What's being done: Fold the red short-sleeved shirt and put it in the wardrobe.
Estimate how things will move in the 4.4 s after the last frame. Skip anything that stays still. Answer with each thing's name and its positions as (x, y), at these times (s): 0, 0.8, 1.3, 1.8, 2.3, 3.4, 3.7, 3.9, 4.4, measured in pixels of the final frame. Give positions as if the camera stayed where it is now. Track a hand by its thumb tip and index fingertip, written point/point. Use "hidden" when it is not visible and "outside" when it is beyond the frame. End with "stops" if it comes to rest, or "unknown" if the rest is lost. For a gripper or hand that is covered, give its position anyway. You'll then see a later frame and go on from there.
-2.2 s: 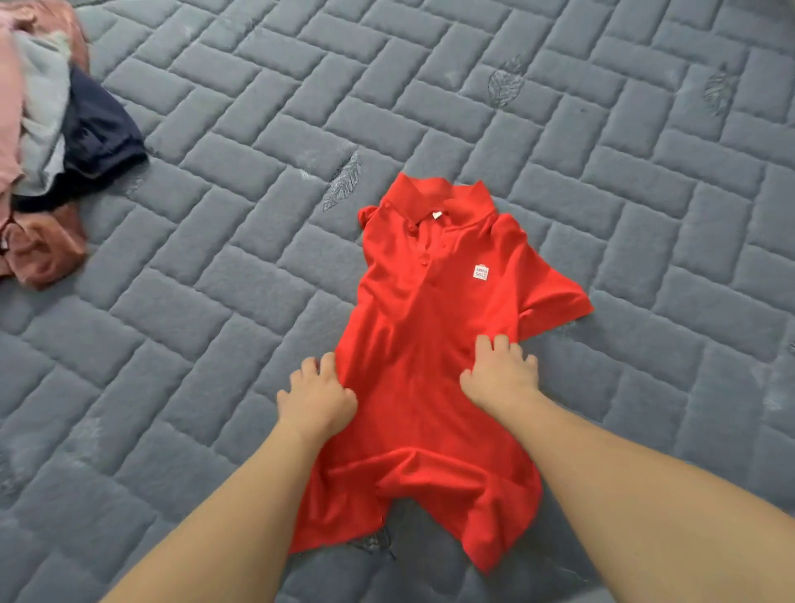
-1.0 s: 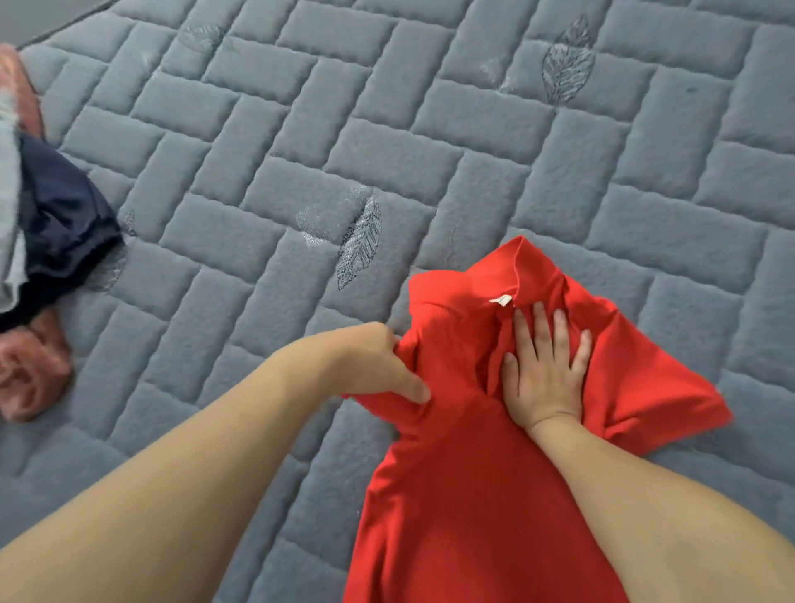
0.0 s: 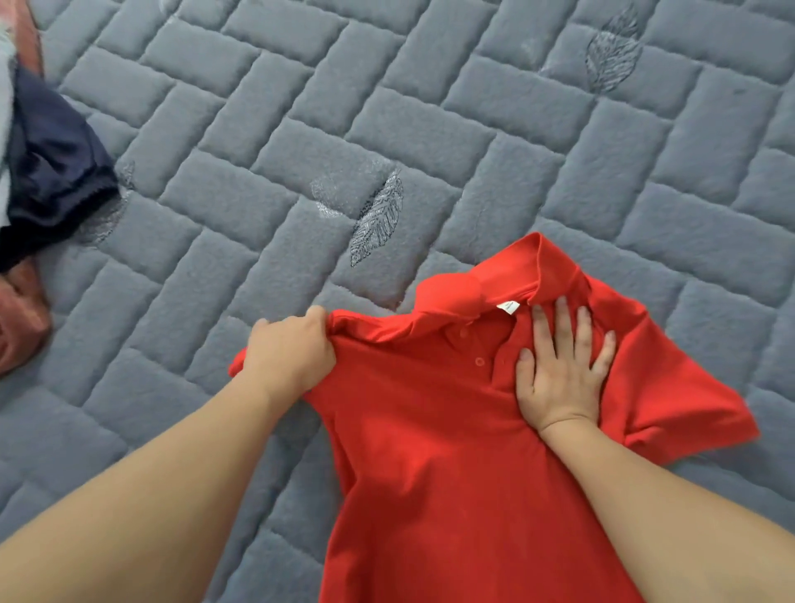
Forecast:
red short-sleeved polo shirt: (478, 497) (497, 472) (496, 390) (511, 383) (511, 402) (554, 389) (542, 406) (519, 414) (500, 436)
left hand: (313, 340)/(314, 336) (434, 240)/(435, 262) (482, 260)/(445, 226) (502, 261)/(444, 226) (500, 257)/(448, 221) (612, 234)/(488, 208) (599, 245)/(489, 220) (513, 342)/(455, 306) (417, 596)/(408, 587)
right hand: (527, 351)/(543, 309) (537, 266)/(563, 246) (541, 207)/(548, 213) (541, 206)/(548, 213) (637, 283)/(645, 279) (704, 270)/(738, 301) (780, 289)/(773, 310) (686, 442)/(721, 450) outside

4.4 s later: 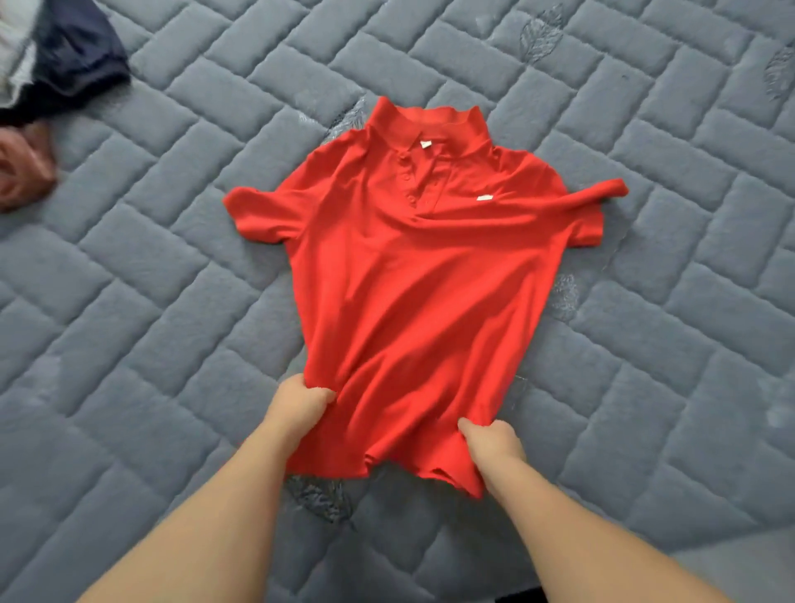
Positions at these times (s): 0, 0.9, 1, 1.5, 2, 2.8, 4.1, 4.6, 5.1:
red short-sleeved polo shirt: (416, 292) (409, 334) (406, 325) (403, 319) (408, 320) (422, 277) (423, 292) (413, 294) (422, 299)
left hand: (336, 394)/(331, 393) (262, 233)/(246, 246) (262, 208)/(262, 220) (220, 233)/(212, 209) (277, 230)/(261, 195) (388, 130)/(374, 134) (387, 183)/(372, 152) (387, 193)/(370, 164) (387, 193)/(369, 159)
right hand: (460, 419)/(481, 435) (346, 234)/(355, 199) (348, 230)/(359, 197) (354, 233)/(361, 205) (355, 234)/(361, 203) (465, 141)/(478, 137) (435, 172)/(441, 149) (427, 197)/(435, 169) (426, 195)/(434, 168)

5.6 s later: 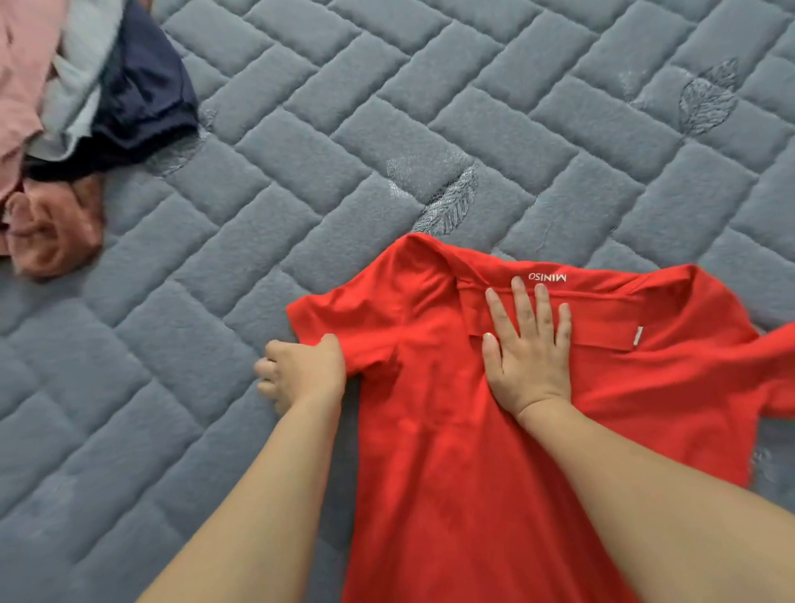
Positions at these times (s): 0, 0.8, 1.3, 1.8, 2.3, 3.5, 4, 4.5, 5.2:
red short-sleeved polo shirt: (522, 448) (548, 443) (542, 453) (533, 470) (613, 493) (556, 475) (546, 528) (572, 584) (579, 379)
left hand: (320, 347)/(281, 356) (445, 362)/(433, 278) (443, 360)/(436, 275) (694, 431)/(680, 388) outside (570, 432)/(559, 336) outside/(398, 568) outside (481, 259)/(429, 262)
right hand: (489, 339)/(494, 295) (498, 339)/(514, 293) (495, 337)/(510, 292) outside outside (635, 349)/(670, 306) outside outside (712, 274)/(699, 275)

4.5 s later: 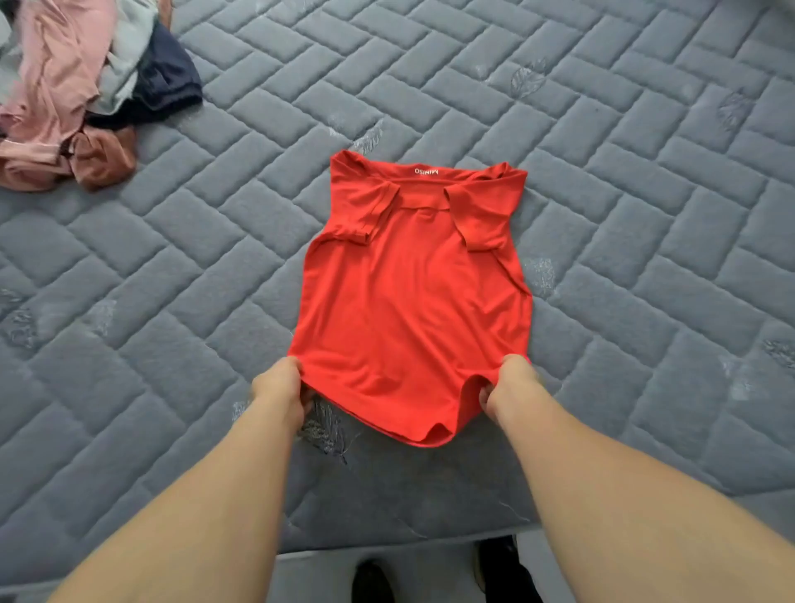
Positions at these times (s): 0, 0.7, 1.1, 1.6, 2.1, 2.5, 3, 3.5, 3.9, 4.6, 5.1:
red short-sleeved polo shirt: (416, 298) (438, 223) (431, 229) (430, 228) (408, 227) (93, 74) (298, 220) (338, 238) (339, 268) (343, 266) (337, 262)
left hand: (305, 373)/(305, 360) (375, 151)/(351, 165) (399, 188)/(357, 173) (388, 206)/(352, 176) (336, 251)/(336, 247) (37, 84)/(51, 92) (354, 269)/(346, 272) (308, 269)/(303, 262) (266, 270)/(268, 271) (299, 246)/(284, 252) (283, 235)/(281, 249)
right hand: (498, 361)/(495, 355) (503, 154)/(509, 165) (462, 196)/(481, 177) (422, 173)/(443, 160) (327, 167)/(339, 173) outside (389, 154)/(380, 166) (377, 153)/(375, 164) (339, 180)/(349, 188) (340, 186)/(349, 194) (338, 181)/(351, 187)

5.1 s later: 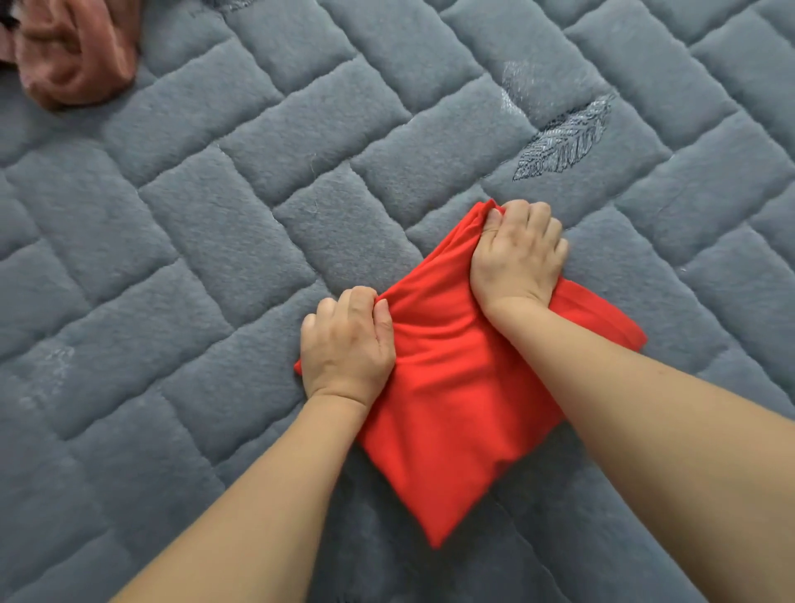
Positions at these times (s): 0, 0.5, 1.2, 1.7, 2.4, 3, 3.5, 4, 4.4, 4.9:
left hand: (382, 302)/(368, 314) (491, 507)/(457, 381) (404, 299)/(388, 319) (412, 346)/(403, 350) unknown
right hand: (500, 213)/(511, 221) (493, 239)/(534, 243) (487, 231)/(513, 250) (507, 243)/(516, 239) unknown

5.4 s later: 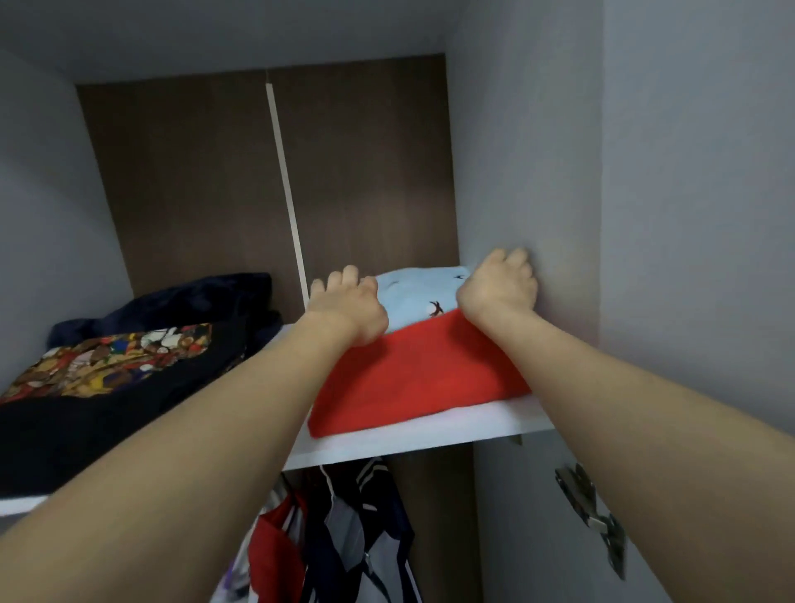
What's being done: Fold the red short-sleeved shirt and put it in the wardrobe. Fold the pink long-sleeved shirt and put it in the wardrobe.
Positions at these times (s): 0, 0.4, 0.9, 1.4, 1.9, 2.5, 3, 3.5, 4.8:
red short-sleeved polo shirt: (420, 373) (436, 377) (440, 370) (435, 369) (405, 473) (405, 473) hidden hidden hidden
left hand: (372, 304)/(364, 288) (415, 367)/(396, 345) (421, 365)/(400, 343) (391, 331)/(371, 320) (355, 363)/(328, 247) unknown
right hand: (471, 277)/(501, 257) (449, 339)/(469, 342) (458, 346)/(470, 344) (470, 314)/(480, 313) (549, 362)/(573, 242) unknown

